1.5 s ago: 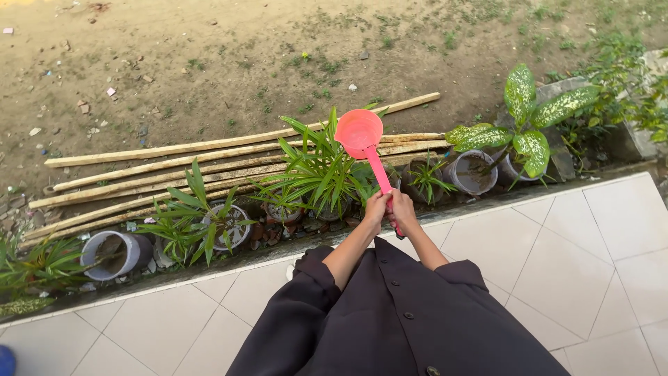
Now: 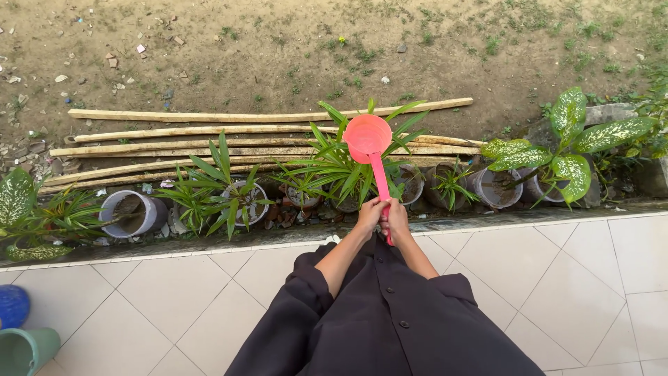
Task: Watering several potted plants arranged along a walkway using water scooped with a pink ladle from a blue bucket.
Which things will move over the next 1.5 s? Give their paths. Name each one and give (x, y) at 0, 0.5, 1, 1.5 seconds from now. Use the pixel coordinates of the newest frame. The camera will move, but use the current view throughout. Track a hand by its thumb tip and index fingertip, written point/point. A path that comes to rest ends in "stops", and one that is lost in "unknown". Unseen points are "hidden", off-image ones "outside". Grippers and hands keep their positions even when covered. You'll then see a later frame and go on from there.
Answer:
pink plastic ladle: (374, 157) (386, 166) (402, 164) (431, 162)
left hand: (386, 200)/(391, 198) (394, 211)/(398, 212) (411, 210)/(414, 212) (439, 208)/(442, 208)
right hand: (392, 198)/(386, 211) (399, 210)/(392, 224) (416, 209)/(409, 223) (445, 207)/(438, 221)

